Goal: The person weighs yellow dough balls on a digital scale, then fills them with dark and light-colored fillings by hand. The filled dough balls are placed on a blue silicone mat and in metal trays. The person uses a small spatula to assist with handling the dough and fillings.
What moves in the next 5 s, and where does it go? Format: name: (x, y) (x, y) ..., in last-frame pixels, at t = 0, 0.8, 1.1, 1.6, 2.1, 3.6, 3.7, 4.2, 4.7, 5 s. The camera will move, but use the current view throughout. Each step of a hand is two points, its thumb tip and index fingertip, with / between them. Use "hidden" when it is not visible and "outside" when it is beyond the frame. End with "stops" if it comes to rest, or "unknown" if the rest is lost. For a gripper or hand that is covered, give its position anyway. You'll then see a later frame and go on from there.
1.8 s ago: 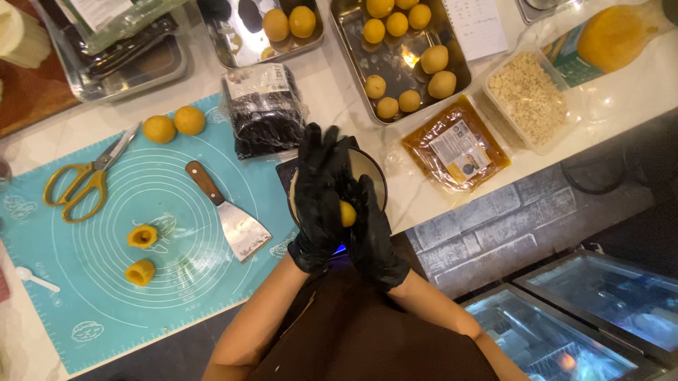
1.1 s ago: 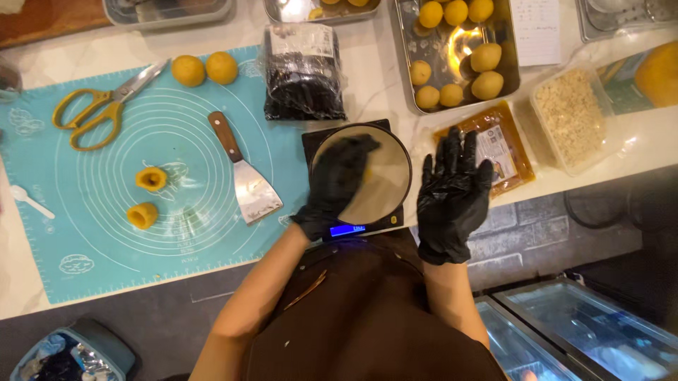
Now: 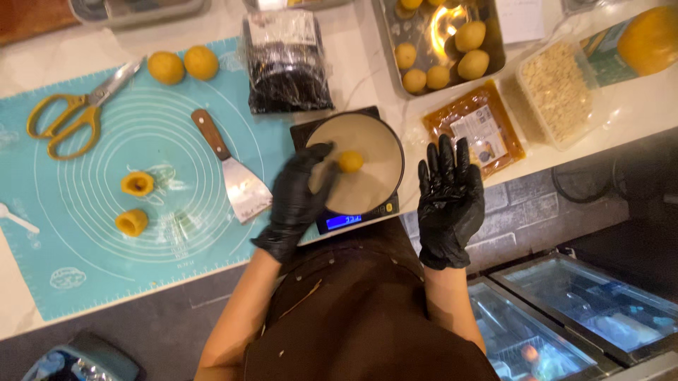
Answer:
yellow dough ball: (350, 162) (356, 161) (358, 161) (348, 154) (355, 143) (348, 160) (361, 157) (398, 196) (390, 185) (385, 179)
left hand: (330, 172)/(326, 150) (402, 186)/(416, 139) outside outside (366, 151)/(364, 132) (362, 155)/(366, 129) (368, 164)/(367, 131) (399, 208)/(405, 164) (393, 198)/(406, 164) (362, 173)/(365, 158)
right hand: (476, 169)/(463, 138) (427, 163)/(417, 120) (367, 143)/(339, 139) (337, 160)/(337, 118) (404, 160)/(417, 132) (423, 198)/(433, 176) (422, 198)/(433, 175) (408, 161)/(373, 148) (383, 157)/(335, 146) (391, 144)/(332, 137)

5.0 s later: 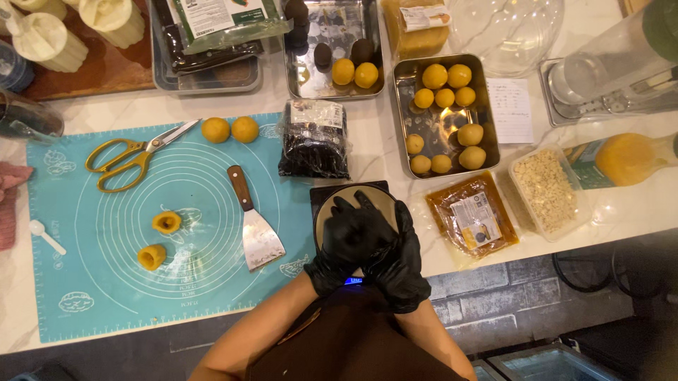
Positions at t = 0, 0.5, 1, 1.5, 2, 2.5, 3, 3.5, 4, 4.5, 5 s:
yellow dough ball: (394, 232) (387, 222) (396, 225) (405, 228) (404, 229) (405, 230) (387, 237) (397, 220) (390, 209) (399, 221) (420, 223)
left hand: (374, 226)/(377, 213) (363, 214)/(372, 191) (413, 233)/(424, 198) (413, 247)/(428, 191) (406, 245)/(422, 202) (394, 231)/(409, 200) (371, 229)/(380, 209) (383, 223)/(395, 207) (405, 228)/(404, 208) (404, 234)/(410, 200) (415, 224)/(428, 186)
right hand: (401, 203)/(353, 193) (406, 185)/(378, 168) (431, 181)/(391, 156) (413, 213)/(396, 202) (423, 223)/(404, 210) (413, 214)/(395, 197) (399, 212)/(377, 217) (408, 206)/(385, 200) (405, 209)/(393, 196) (422, 206)/(410, 186) (404, 227)/(428, 195)

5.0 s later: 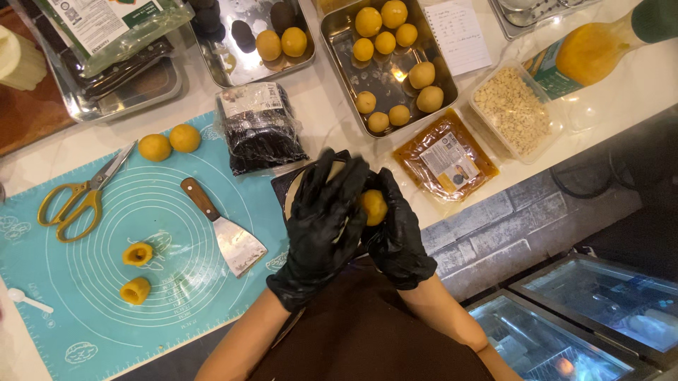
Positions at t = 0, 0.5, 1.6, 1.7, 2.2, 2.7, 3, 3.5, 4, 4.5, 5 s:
yellow dough ball: (372, 207) (378, 214) (376, 231) (376, 230) (377, 239) (379, 234) (379, 232) (368, 221) (374, 227) (380, 229) (386, 232)
left hand: (363, 212)/(360, 171) (392, 211)/(389, 168) (375, 210)/(376, 150) (383, 211)/(377, 155) (379, 197)/(393, 150) (408, 234)/(406, 181) (379, 217)/(388, 170) (367, 208)/(383, 159) (386, 205)/(393, 182) (396, 228)/(401, 200) (387, 228)/(396, 187)
right hand: (361, 213)/(380, 172) (373, 208)/(382, 169) (350, 232)/(391, 184) (399, 205)/(374, 175) (432, 196)/(393, 148) (431, 181)/(387, 142) (382, 214)/(395, 171) (351, 217)/(397, 168) (392, 195)/(388, 155) (429, 183)/(395, 136) (445, 191)/(412, 137)

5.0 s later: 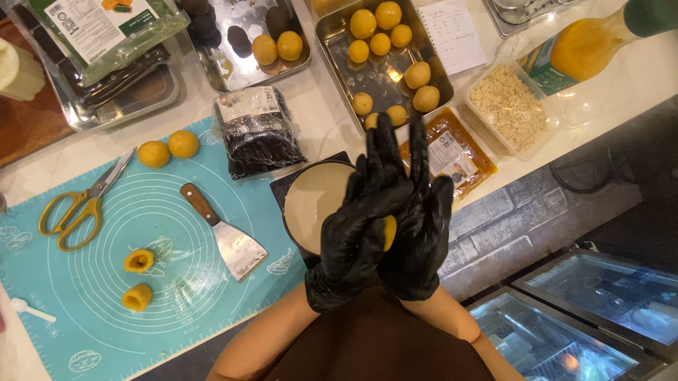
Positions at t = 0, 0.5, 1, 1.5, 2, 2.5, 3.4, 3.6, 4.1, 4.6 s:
yellow dough ball: (387, 232) hidden hidden hidden (375, 242) (377, 238) hidden hidden (367, 224) hidden
left hand: (387, 228)/(395, 186) (400, 217)/(417, 179) (439, 258)/(454, 205) (394, 222)/(397, 176) (394, 214)/(383, 161) (397, 237)/(388, 175) (424, 273)/(432, 219) (410, 238)/(410, 182) (367, 178)/(337, 142) (382, 232)/(392, 198)
right hand: (444, 190)/(410, 137) (417, 194)/(390, 165) (439, 245)/(431, 194) (383, 222)/(383, 191) (415, 183)/(361, 159) (384, 207)/(376, 172) (406, 191)/(372, 154) (404, 193)/(379, 156) (383, 170)/(336, 153) (371, 177)/(329, 156)

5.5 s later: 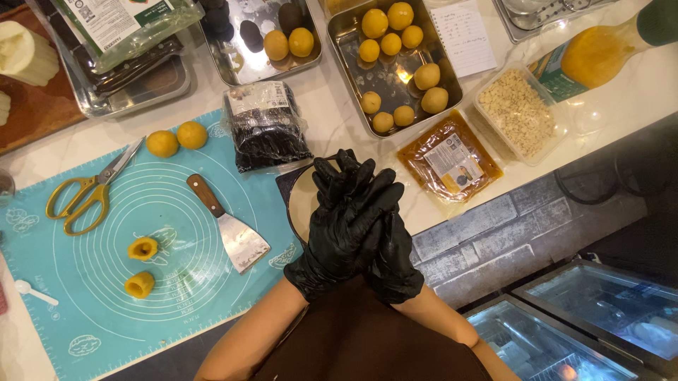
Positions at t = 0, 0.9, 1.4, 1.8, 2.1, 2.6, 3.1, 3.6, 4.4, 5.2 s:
yellow dough ball: hidden (380, 230) (386, 226) (358, 238) (382, 233) (375, 237) (381, 230) (376, 227) (388, 242) (384, 238)
left hand: (384, 220)/(399, 186) (402, 224)/(386, 158) (407, 235)/(410, 168) (383, 211)/(397, 178) (393, 212)/(408, 176) (405, 221)/(388, 167) (381, 224)/(366, 161) (378, 209)/(390, 158) (421, 271)/(426, 186) (393, 233)/(389, 160)
right hand: (391, 211)/(372, 182) (411, 186)/(371, 153) (435, 192)/(393, 138) (414, 193)/(381, 152) (401, 196)/(373, 161) (444, 198)/(419, 141) (437, 185)/(400, 137) (462, 187)/(420, 133) (421, 194)/(384, 147) (420, 171)/(378, 139)

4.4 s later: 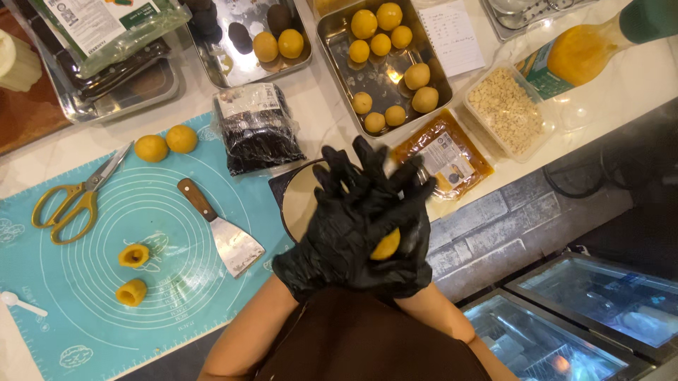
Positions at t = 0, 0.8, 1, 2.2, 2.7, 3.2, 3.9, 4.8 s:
yellow dough ball: (386, 243) (381, 239) (370, 245) (302, 276) (248, 286) (192, 297) hidden (220, 299)
left hand: (419, 271)/(423, 187) (390, 234)/(385, 161) (410, 197)/(398, 155) (282, 253)/(261, 206) (262, 266)/(246, 223) (172, 293)/(141, 244) (183, 229)/(151, 212) (229, 260)/(179, 230)
right hand: (417, 195)/(380, 148) (416, 172)/(373, 140) (410, 195)/(374, 151) (315, 219)/(280, 195) (241, 244)/(212, 228) (233, 251)/(198, 228) (231, 227)/(203, 210) (213, 243)/(196, 210)

